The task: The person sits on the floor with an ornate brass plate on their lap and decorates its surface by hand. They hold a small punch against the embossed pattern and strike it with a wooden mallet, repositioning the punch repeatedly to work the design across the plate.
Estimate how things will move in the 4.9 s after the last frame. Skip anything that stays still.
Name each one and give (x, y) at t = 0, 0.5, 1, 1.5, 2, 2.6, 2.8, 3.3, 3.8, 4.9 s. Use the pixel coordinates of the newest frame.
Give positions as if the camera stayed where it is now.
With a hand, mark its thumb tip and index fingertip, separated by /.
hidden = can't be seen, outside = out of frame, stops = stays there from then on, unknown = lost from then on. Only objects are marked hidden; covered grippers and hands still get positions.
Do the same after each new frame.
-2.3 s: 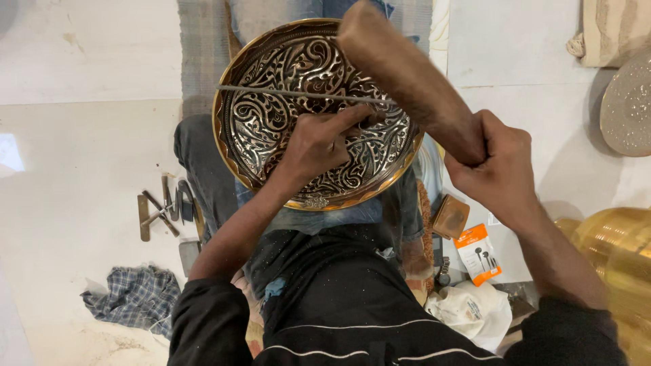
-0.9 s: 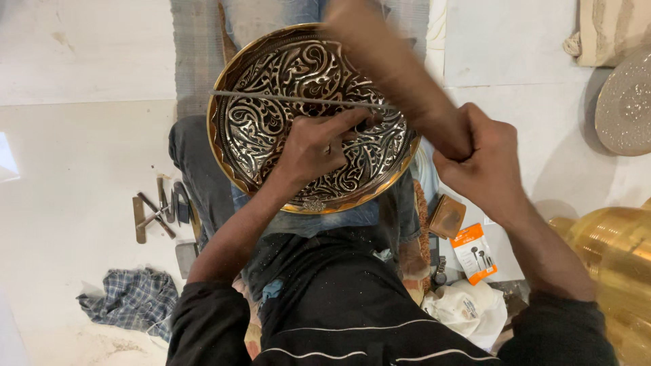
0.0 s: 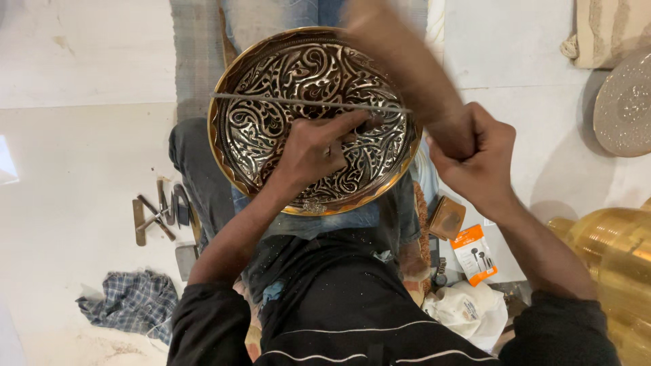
wooden mallet: (412, 73) (382, 90) (400, 81) (397, 78) (377, 99) (434, 73) (385, 92) (376, 101) (372, 103) (364, 93)
right hand: (436, 139)/(460, 135) (439, 144)/(453, 130) (439, 145)/(457, 138) (436, 142)/(453, 133) (439, 148)/(443, 129) (434, 141)/(451, 134) (437, 141)/(447, 127) (434, 157)/(442, 139) (438, 152)/(442, 137) (427, 145)/(434, 127)

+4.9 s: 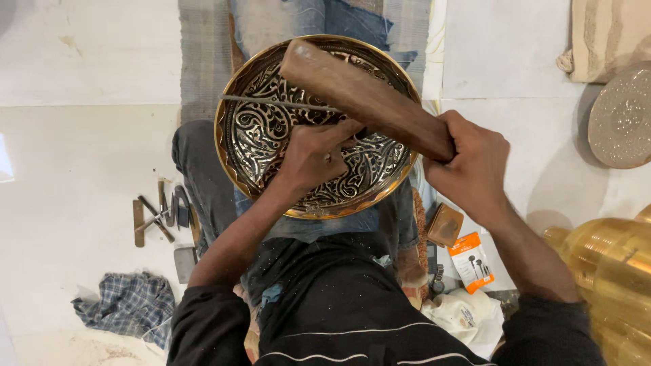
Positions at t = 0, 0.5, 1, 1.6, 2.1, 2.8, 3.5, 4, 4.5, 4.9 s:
wooden mallet: (367, 100) (370, 106) (365, 101) (368, 100) (366, 105) (471, 76) (397, 86) (393, 99) (420, 81) (376, 111)
right hand: (428, 152)/(435, 134) (430, 162)/(437, 142) (436, 160)/(440, 141) (430, 153)/(436, 133) (435, 154)/(440, 136) (429, 136)/(446, 133) (432, 152)/(454, 147) (432, 151)/(449, 145) (426, 149)/(443, 142) (442, 162)/(446, 147)

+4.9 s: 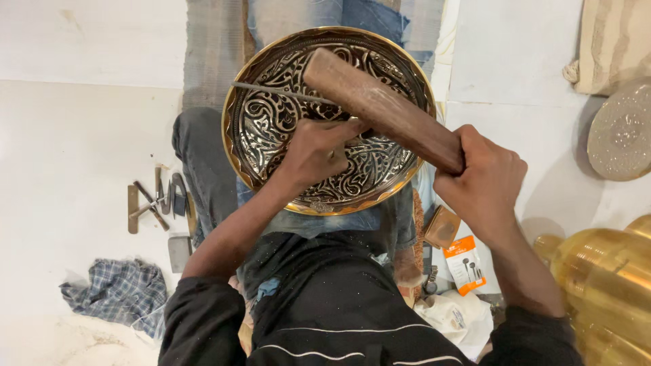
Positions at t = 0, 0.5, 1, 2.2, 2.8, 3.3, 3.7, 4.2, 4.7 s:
wooden mallet: (384, 110) (387, 108) (384, 109) (446, 191) (482, 107) (440, 111) (399, 122) (405, 124) (454, 114)
right hand: (447, 164)/(453, 150) (441, 165)/(448, 148) (440, 165)/(447, 151) (406, 225)/(423, 216) (435, 183)/(454, 176) (443, 171)/(465, 170) (442, 176)/(454, 165) (429, 178)/(446, 169) (435, 176)/(457, 173)

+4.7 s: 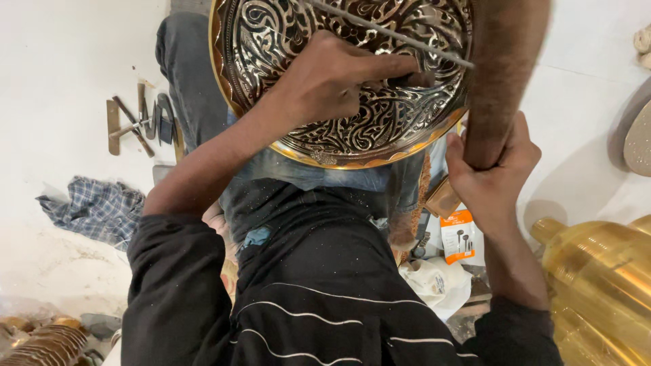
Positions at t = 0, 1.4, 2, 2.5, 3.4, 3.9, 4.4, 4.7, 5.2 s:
wooden mallet: (506, 63) (474, 62) (479, 67) (467, 73) (536, 88) (472, 78) (475, 82) (497, 101) (543, 111)
small dark metal punch: (411, 79) (418, 82) (420, 84) (416, 85) (423, 87) (417, 88) (420, 86) (418, 93) (423, 93)
left hand: (354, 89)/(409, 62) (360, 85)/(429, 61) (360, 88)/(425, 65) (360, 84)/(424, 63) (364, 80)/(428, 65) (355, 84)/(420, 66) (358, 82)/(425, 66) (359, 87)/(425, 77) (369, 78)/(430, 74)
right hand: (460, 139)/(488, 139) (469, 144)/(496, 144) (459, 149)/(487, 147) (460, 152)/(481, 154) (462, 160)/(482, 161) (458, 164)/(473, 169) (455, 156)/(477, 159) (446, 162)/(465, 164) (453, 170)/(474, 177)

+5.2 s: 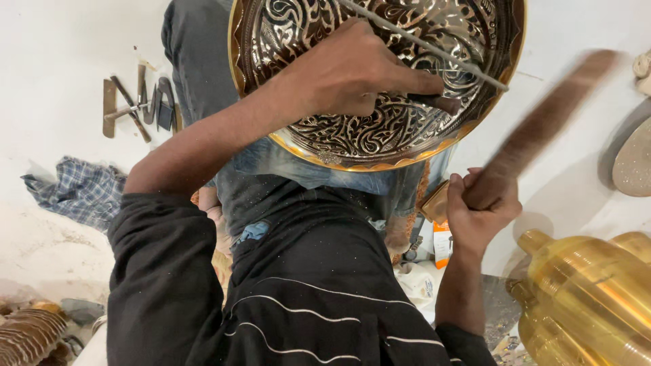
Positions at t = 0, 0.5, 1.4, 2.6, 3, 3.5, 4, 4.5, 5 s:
wooden mallet: (543, 127) (471, 121) (497, 134) (568, 178) (526, 152) (507, 133) (488, 138) (546, 156) (494, 131)
left hand: (380, 82)/(443, 84) (370, 87)/(437, 79) (377, 83)/(440, 80) (380, 89)/(444, 79) (380, 87)/(441, 78) (377, 92)/(440, 80) (377, 89)/(441, 77) (379, 84)/(439, 77) (375, 84)/(436, 73)
right hand: (452, 178)/(471, 186) (456, 176)/(473, 181) (451, 181)/(474, 187) (470, 177)/(483, 184) (465, 176)/(477, 182) (458, 178)/(470, 185) (459, 181)/(470, 180) (464, 178)/(479, 189) (464, 173)/(474, 180)

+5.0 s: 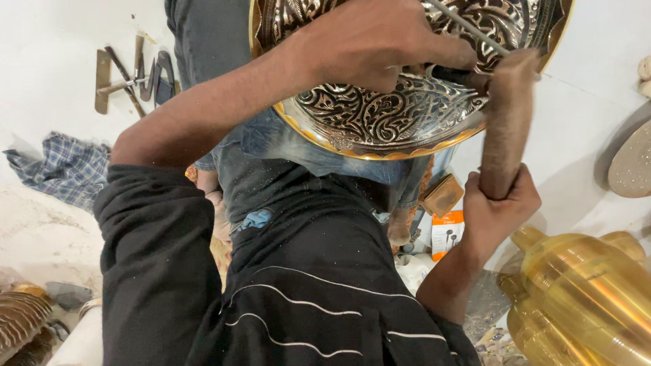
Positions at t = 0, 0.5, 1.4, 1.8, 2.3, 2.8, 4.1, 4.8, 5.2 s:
wooden mallet: (509, 124) (548, 128) (505, 125) (567, 202) (569, 195) (521, 143) (473, 197) (586, 174) (540, 104)
small dark metal punch: (459, 77) (460, 76) (458, 74) (458, 74) (457, 73) (457, 75) (457, 64) (450, 89) (452, 59)
left hand: (393, 67)/(463, 57) (395, 69)/(467, 59) (393, 64)/(465, 52) (394, 64)/(468, 55) (393, 62)/(465, 56) (396, 62)/(469, 53) (395, 76)/(457, 47) (386, 80)/(460, 68) (407, 48)/(460, 33)
right hand: (474, 167)/(484, 174) (481, 168)/(499, 174) (479, 163)/(493, 181) (491, 162)/(522, 174) (491, 159)/(512, 179) (484, 165)/(504, 170) (396, 193)/(411, 192) (479, 152)/(496, 162) (464, 159)/(493, 164)

